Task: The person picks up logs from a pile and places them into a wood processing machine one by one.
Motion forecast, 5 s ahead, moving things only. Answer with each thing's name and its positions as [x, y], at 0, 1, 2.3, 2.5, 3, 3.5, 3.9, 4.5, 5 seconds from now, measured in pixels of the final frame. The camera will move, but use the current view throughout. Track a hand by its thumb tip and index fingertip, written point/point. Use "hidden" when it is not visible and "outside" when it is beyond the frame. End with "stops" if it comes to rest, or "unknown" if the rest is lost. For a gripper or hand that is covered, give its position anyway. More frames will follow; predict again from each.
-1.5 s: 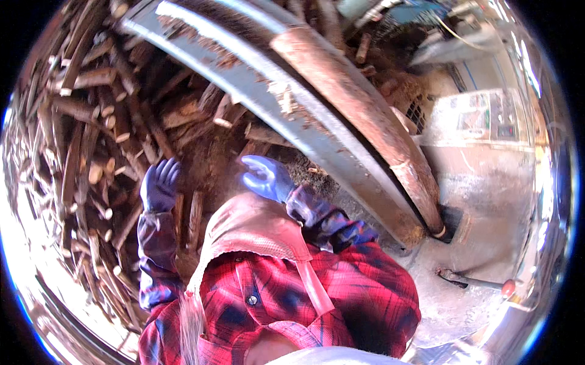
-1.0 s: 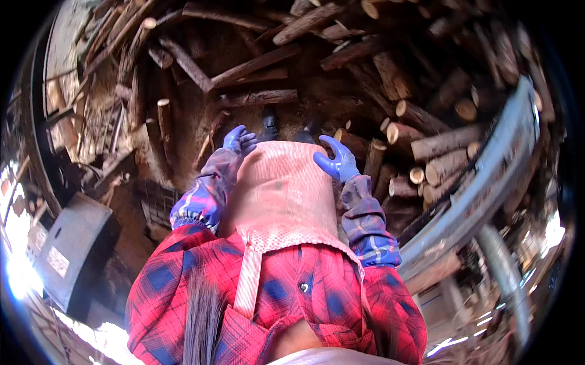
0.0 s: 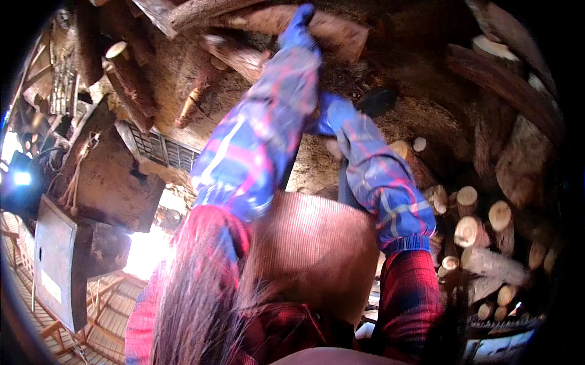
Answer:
short reddish-brown log: [251, 66] outside outside hidden hidden hidden hidden hidden hidden
reddish log with stringy bark: [306, 29] outside outside [457, 360] outside hidden hidden hidden [389, 359]
log with a pale gash and splinter: [195, 99] [195, 99] [195, 99] [195, 99] [195, 99] [195, 99] [204, 106] [240, 242] outside
slim straight pinkish log: hidden hidden hidden hidden [296, 12] [296, 12] [308, 83] [322, 292] outside
left hand: [271, 36]/[261, 26] outside outside outside [192, 190]/[194, 180] [214, 145]/[239, 143] [206, 89]/[222, 81] [239, 261]/[268, 248] outside/[389, 355]
right hand: [312, 114]/[321, 104] outside outside [452, 346]/[460, 337] [451, 354]/[461, 357] [422, 127]/[439, 92] [379, 30]/[392, 9] [334, 277]/[334, 256] outside/[405, 364]

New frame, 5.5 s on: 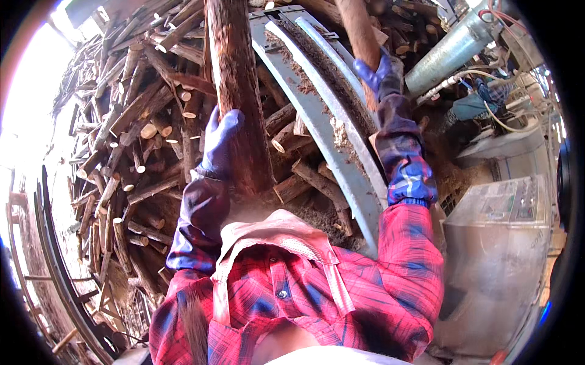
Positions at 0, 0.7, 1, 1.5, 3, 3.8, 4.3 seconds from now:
log with a pale gash and splinter: [238, 91] [333, 111] [332, 69] [299, 28] [324, 50] stops
slim straight pinkish log: [361, 41] [345, 92] [345, 92] hidden hidden hidden hidden
slender reddish-brown log: hidden hidden hidden hidden [213, 123] [208, 91] [337, 83]
left hand: [232, 114]/[234, 99] [321, 138]/[316, 123] [325, 107]/[311, 80] [197, 161]/[193, 164] [204, 204]/[208, 206] [218, 99]/[226, 97] [336, 115]/[341, 103]
right hand: [353, 63]/[370, 46] [347, 130]/[367, 110] [311, 126]/[316, 105] [307, 51]/[322, 29] [217, 108]/[225, 98] [215, 118]/[227, 107] [307, 122]/[322, 116]

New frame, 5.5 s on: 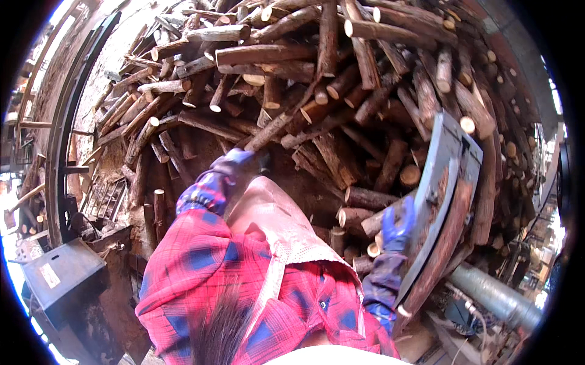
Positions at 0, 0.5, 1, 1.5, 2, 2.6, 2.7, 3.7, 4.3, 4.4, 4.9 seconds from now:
straight orange-brown log: [265, 55] [287, 56] [285, 89] [454, 200] [457, 197] [448, 224] [448, 224] [448, 224] [448, 224] [448, 224] hidden
thick shaggy log with a twig: [279, 70] [279, 70] [279, 70] [279, 70] [279, 70] [279, 70] [268, 80] [419, 190] [437, 306] [446, 294] [472, 217]
left hand: [255, 157]/[249, 152] [269, 61]/[276, 46] [289, 89]/[289, 94] [419, 194]/[429, 163] [286, 186]/[275, 172] [268, 82]/[269, 92] [276, 79]/[283, 89] [366, 191]/[367, 189] [414, 304]/[415, 292] [419, 293]/[426, 273] [327, 172]/[320, 165]
right hand: [390, 212]/[410, 202] [321, 212]/[334, 205] [314, 160]/[328, 152] [438, 209]/[463, 196] [461, 221]/[468, 234] [341, 206]/[365, 198] [327, 205]/[350, 199] [399, 191]/[408, 169] [427, 315]/[424, 290] [439, 302]/[437, 277] [466, 218]/[479, 214]

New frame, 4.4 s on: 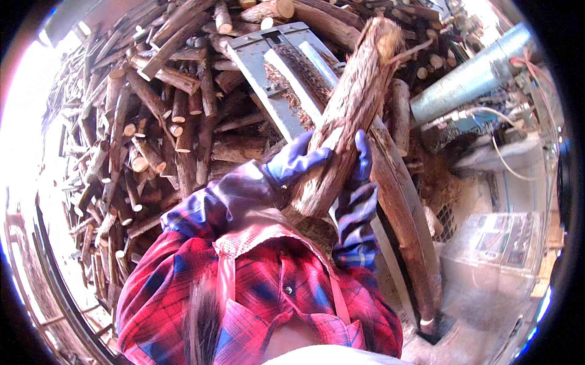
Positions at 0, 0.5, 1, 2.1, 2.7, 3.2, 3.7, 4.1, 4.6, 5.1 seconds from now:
thick shaggy log with a twig: [347, 119] [324, 57] [304, 52] hidden hidden [388, 179] hidden hidden hidden hidden
pale grey-barked log: [98, 154] [98, 154] [98, 154] [91, 181] [166, 88] [281, 61] [325, 78] [341, 80] [387, 160] [387, 160]
straight brown log: hidden hidden hidden hidden hidden hidden hidden hidden [174, 30] [176, 45]
left hand: [328, 151]/[325, 133] [199, 166]/[199, 167] [162, 188]/[163, 183] [94, 197]/[97, 194] [184, 137]/[172, 115] [286, 95]/[285, 85] [206, 79]/[200, 75] [170, 171]/[173, 168] [167, 59]/[160, 47] [176, 69]/[174, 69]
right hand: [363, 134]/[342, 123] [322, 65]/[339, 50] [304, 76]/[322, 57] [144, 131]/[143, 107] [147, 96]/[148, 89] [303, 111]/[273, 106] [339, 122]/[354, 90] [283, 83]/[293, 60] [241, 61]/[236, 44] [240, 56]/[236, 47]

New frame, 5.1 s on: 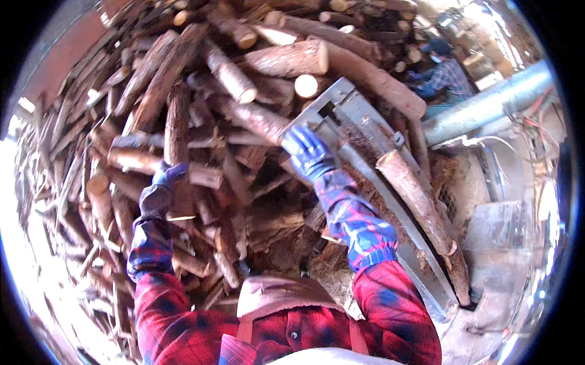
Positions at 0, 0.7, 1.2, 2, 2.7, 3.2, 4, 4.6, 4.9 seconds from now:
straight brown log: [176, 132] [341, 242] [381, 157] [372, 201] [372, 201] [372, 201] hidden hidden hidden
reddish log with a pale stripped side: [160, 165] [160, 165] [160, 165] [169, 166] [206, 225] [281, 256] [368, 146] [362, 164] [362, 164]
left hand: [185, 165]/[178, 161] [331, 251]/[304, 227] [301, 258]/[285, 247] [223, 300]/[225, 298] [195, 250]/[197, 244] [276, 250]/[272, 243] [258, 279]/[253, 274] [170, 212]/[169, 219] [164, 183]/[147, 199]
right hand: [295, 152]/[287, 139] [326, 277]/[332, 226] [385, 174]/[394, 141] [223, 198]/[222, 163] [237, 241]/[236, 237] [304, 273]/[295, 271] [382, 176]/[393, 141] [308, 178]/[300, 154] [311, 179]/[304, 157]

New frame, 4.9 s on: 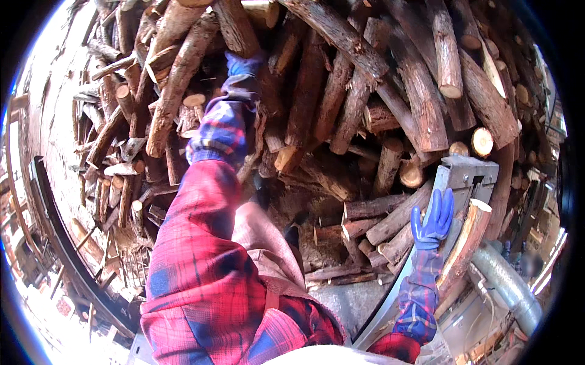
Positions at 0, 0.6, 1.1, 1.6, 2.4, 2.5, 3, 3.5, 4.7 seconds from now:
brown log with fibrous bark: [245, 46] [335, 253] [439, 320] [464, 270] [470, 185] [472, 194] [419, 284] stops
mottled brown log: [212, 141] [212, 141] [212, 141] [212, 141] [212, 141] [212, 141] [189, 55] [194, 62] [428, 216]
left hand: [266, 53]/[227, 53] [307, 182]/[314, 182] [423, 336]/[443, 314] [442, 330]/[462, 306] [238, 193]/[226, 188] [220, 175]/[206, 170] [195, 91]/[184, 76] [181, 101]/[177, 91] [417, 274]/[422, 260]
right hand: [419, 206]/[439, 189] [393, 214]/[430, 194] [399, 340]/[423, 314] [443, 314]/[460, 291] [447, 261]/[471, 256] [436, 252]/[463, 245] [406, 235]/[437, 222] [399, 235]/[434, 221] [388, 294]/[412, 259]

